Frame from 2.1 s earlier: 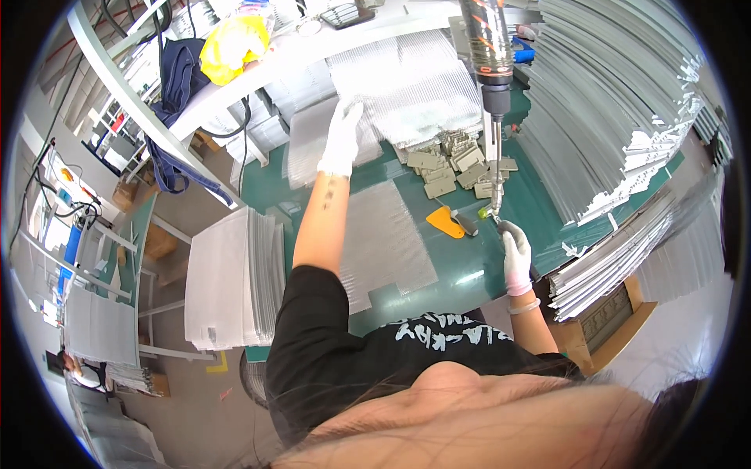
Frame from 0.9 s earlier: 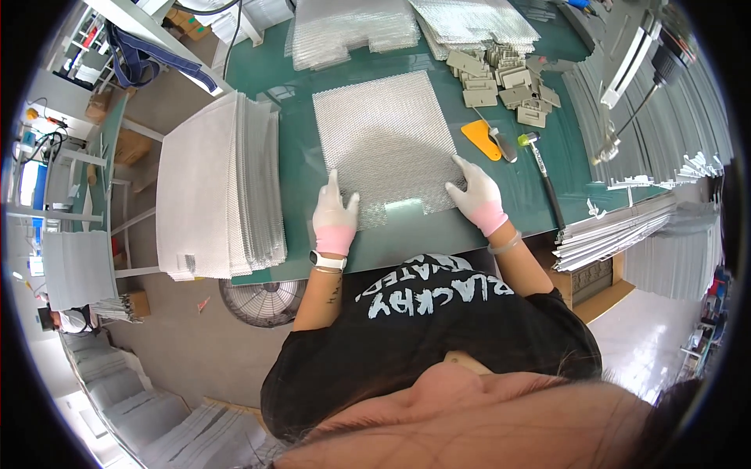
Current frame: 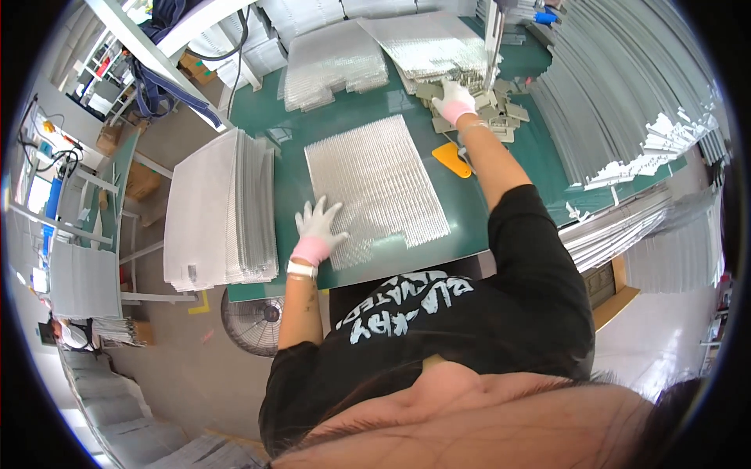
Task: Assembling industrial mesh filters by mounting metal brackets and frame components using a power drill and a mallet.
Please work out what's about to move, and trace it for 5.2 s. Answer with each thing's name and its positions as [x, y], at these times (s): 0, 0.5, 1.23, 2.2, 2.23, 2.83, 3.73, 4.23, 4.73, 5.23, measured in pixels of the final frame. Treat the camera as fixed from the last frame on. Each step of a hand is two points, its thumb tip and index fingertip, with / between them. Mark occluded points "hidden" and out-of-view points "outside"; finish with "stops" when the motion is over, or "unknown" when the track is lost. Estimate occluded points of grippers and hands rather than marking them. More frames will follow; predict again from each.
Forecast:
silver mesh filter panel: [375, 190] [379, 196] [379, 217] [377, 216] [377, 216] [399, 224] [377, 189] stops
gray latch bracket: hidden [444, 104] [403, 282] [397, 283] [398, 283] [441, 284] [404, 235] [395, 234] stops
aluminum frame strip: hidden hidden hidden hidden hidden hidden hidden [608, 247] [553, 253] [543, 250]
left hand: [345, 237]/[339, 204] [366, 266]/[384, 268] [374, 283]/[385, 282] [396, 300]/[402, 291] [401, 307]/[404, 296] [438, 267]/[440, 236] [399, 228]/[407, 207] [449, 305]/[459, 297] [452, 269]/[459, 249] [462, 280]/[465, 256]
right hand: [433, 101]/[442, 84] [434, 110]/[441, 102] [410, 278]/[401, 279] [412, 277]/[411, 275] [409, 280]/[408, 275] [451, 270]/[440, 270] [554, 261]/[563, 260] [564, 256]/[558, 263] [465, 259]/[451, 267] [518, 240]/[512, 249]

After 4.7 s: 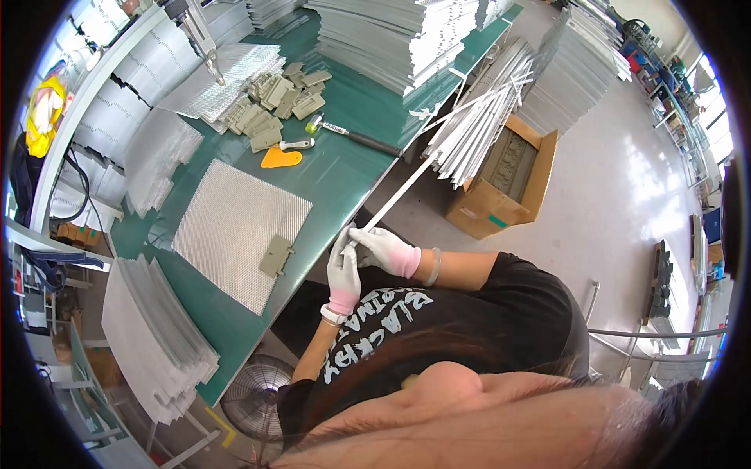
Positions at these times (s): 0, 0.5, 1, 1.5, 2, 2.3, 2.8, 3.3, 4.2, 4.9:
silver mesh filter panel: [242, 232] [242, 232] [242, 232] [242, 232] [254, 247] [222, 220] [215, 225] [213, 220] [227, 219] [181, 215]
gray latch bracket: [276, 256] [276, 256] [276, 256] [276, 256] [285, 294] [246, 259] [242, 259] [237, 256] [256, 254] [252, 285]
aluminum frame strip: [428, 162] [419, 166] [334, 259] [380, 316] [378, 312] [368, 255] [359, 255] [360, 254] [360, 241] [368, 267]
left hand: [346, 247]/[342, 226] [366, 249]/[355, 227] [173, 413]/[177, 399] [257, 331]/[268, 325] [315, 258]/[327, 239] [268, 212]/[275, 205] [262, 209]/[266, 200] [256, 208]/[261, 198] [208, 304]/[204, 295] [215, 357]/[188, 343]
right hand: [352, 230]/[347, 246] [388, 178]/[391, 189] [475, 128]/[460, 128] [290, 124]/[284, 137] [323, 235]/[308, 205] [333, 235]/[318, 216] [321, 235]/[307, 215] [322, 232]/[303, 215] [273, 203]/[269, 203] [287, 213]/[263, 196]

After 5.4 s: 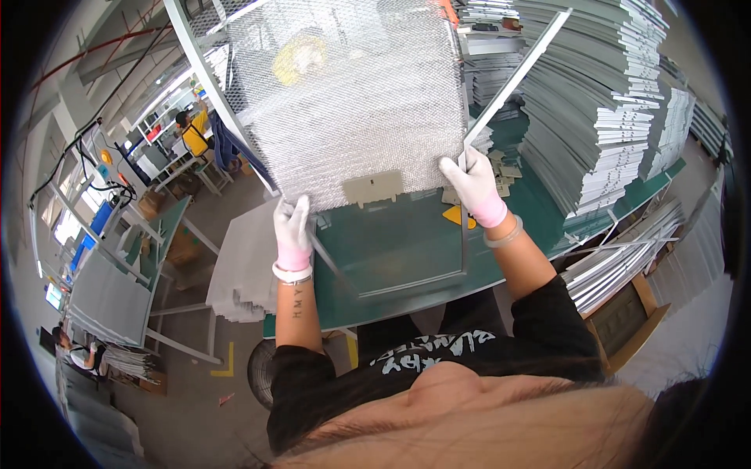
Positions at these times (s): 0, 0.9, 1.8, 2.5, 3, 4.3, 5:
silver mesh filter panel: [350, 100] [383, 171] [402, 224] [394, 232] [404, 244] [397, 227] [399, 233]
gray latch bracket: [373, 188] [404, 244] [408, 266] [406, 266] [399, 251] [409, 267] [402, 257]
aluminum frame strip: [411, 285] [415, 276] [411, 271] [407, 269] [400, 254] [413, 273] [402, 260]
left hand: [304, 199]/[307, 189] [352, 255]/[352, 243] [347, 253]/[342, 243] [311, 225]/[311, 221] [331, 242]/[329, 238] [385, 287]/[353, 277] [323, 231]/[318, 232]
right hand: [439, 161]/[441, 161] [454, 218]/[449, 201] [454, 224]/[451, 211] [446, 178]/[442, 172] [472, 197]/[473, 197] [452, 167]/[455, 171] [457, 175]/[455, 171]

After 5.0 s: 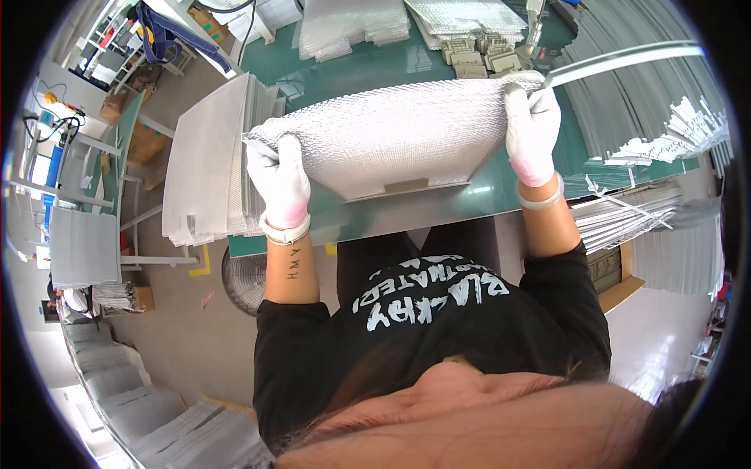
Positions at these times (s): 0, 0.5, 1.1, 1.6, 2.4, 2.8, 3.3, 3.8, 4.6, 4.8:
silver mesh filter panel: [399, 137] [400, 137] [403, 165] [392, 170] [374, 147] [368, 150] [373, 161] [371, 164] [446, 106] [369, 111]
gray latch bracket: [406, 185] [412, 192] [425, 203] [421, 203] [382, 199] [378, 200] [383, 200] [386, 199] hidden hidden
aluminum frame strip: [407, 192] [417, 199] [430, 212] [424, 211] [384, 206] [379, 207] [384, 206] [386, 205] [497, 99] [370, 78]
mallet with yellow-green tip: [542, 162] [542, 162] [542, 162] [542, 162] [542, 162] [542, 162] [542, 162] [542, 162] [535, 147] [537, 147]
left hand: [289, 138]/[282, 141] [282, 132]/[272, 118] [280, 138]/[277, 134] [258, 153]/[223, 144] [266, 123]/[243, 115] [270, 120]/[237, 108] [267, 135]/[243, 126] [276, 138]/[245, 128] [409, 63]/[450, 47] [489, 123]/[511, 115]
right hand: [503, 82]/[501, 75] [492, 107]/[495, 41] [446, 133]/[422, 109] [395, 139]/[334, 132] [414, 99]/[343, 85] [412, 98]/[344, 80] [343, 118]/[296, 113] [326, 122]/[291, 117] [541, 177]/[546, 157] [541, 174]/[541, 158]

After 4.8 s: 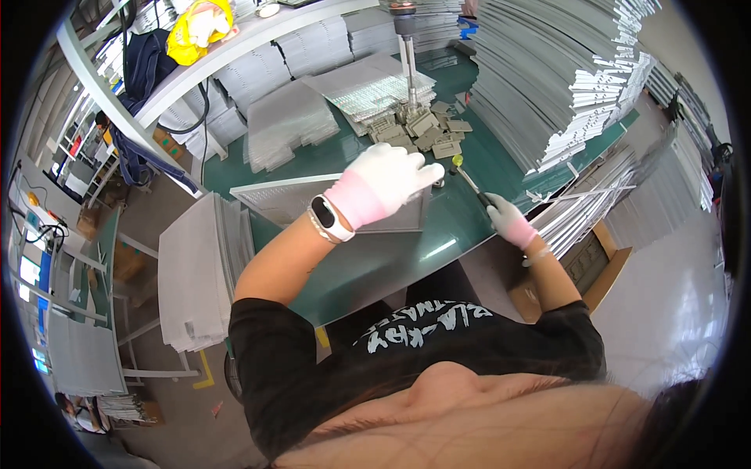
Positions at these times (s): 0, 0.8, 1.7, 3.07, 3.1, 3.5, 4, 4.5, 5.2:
silver mesh filter panel: [317, 206] [332, 196] [335, 189] [331, 176] [332, 177] [333, 178] [354, 219] [376, 271] [454, 289]
aluminum frame strip: [311, 179] [333, 163] [335, 156] [329, 148] [329, 150] [331, 148] [313, 220] [412, 237] [448, 272]
mallet with yellow-green tip: [475, 188] [542, 120] [480, 197] stops
orange power drill with screw feeder: [404, 21] [404, 21] [403, 34] [446, 75] [448, 76] [474, 96] [428, 70] [381, 104] [424, 155]
left hand: [415, 187]/[431, 173] [435, 164]/[413, 167] [438, 159]/[422, 169] [438, 167]/[433, 153] [435, 170]/[431, 157] [436, 176]/[422, 166] [404, 273]/[384, 272] [338, 234]/[320, 218] [437, 279]/[433, 262]
right hand: [488, 209]/[485, 195] [555, 190]/[550, 146] outside [450, 63]/[419, 66] [466, 84]/[434, 87] [376, 25]/[349, 30] outside [404, 6]/[404, 11] [486, 113]/[447, 44]

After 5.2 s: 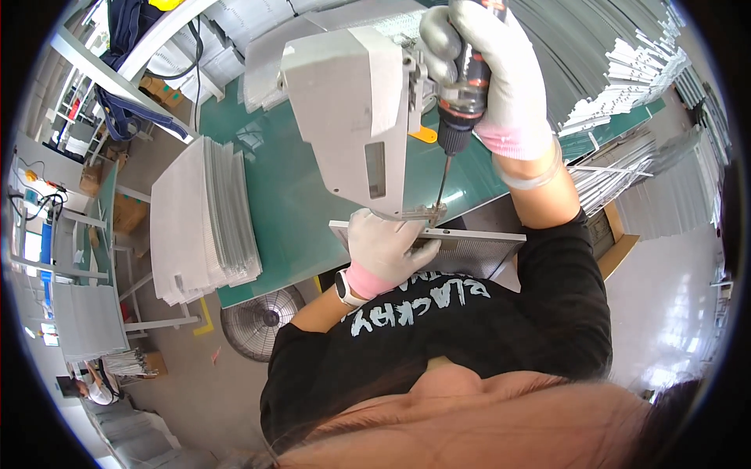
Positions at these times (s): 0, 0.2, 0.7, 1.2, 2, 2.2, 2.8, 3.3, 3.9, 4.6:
silver mesh filter panel: [452, 253] [455, 255] [465, 258] [467, 261] [401, 202] [399, 192] [397, 183] [630, 119] hidden hidden
gray latch bracket: hidden hidden hidden hidden [390, 145] [424, 105] [434, 100] hidden hidden hidden
aluminum frame strip: [446, 233] [447, 236] [459, 243] [463, 246] [390, 126] [420, 84] [430, 79] hidden hidden hidden
orange power drill with screw feeder: [417, 100] [420, 105] [437, 131] [433, 145] [460, 5] stops
thin notched mesh sheet: [182, 223] [182, 223] [182, 223] [182, 223] [182, 223] [182, 223] [182, 223] [182, 223] [185, 221] [297, 142]
left hand: [433, 239]/[430, 220] [434, 239]/[439, 215] [445, 246]/[445, 227] [448, 251]/[449, 227] [390, 142]/[369, 130] [418, 95]/[398, 81] [423, 90]/[408, 70] [206, 272]/[181, 265] [206, 264]/[188, 271] [328, 241]/[291, 216]
right hand: [505, 53]/outside [467, 29]/[438, 23] [465, 112]/[440, 70] [467, 128]/[426, 88] [440, 23]/outside [449, 88]/[425, 48] [463, 89]/[445, 70] unknown

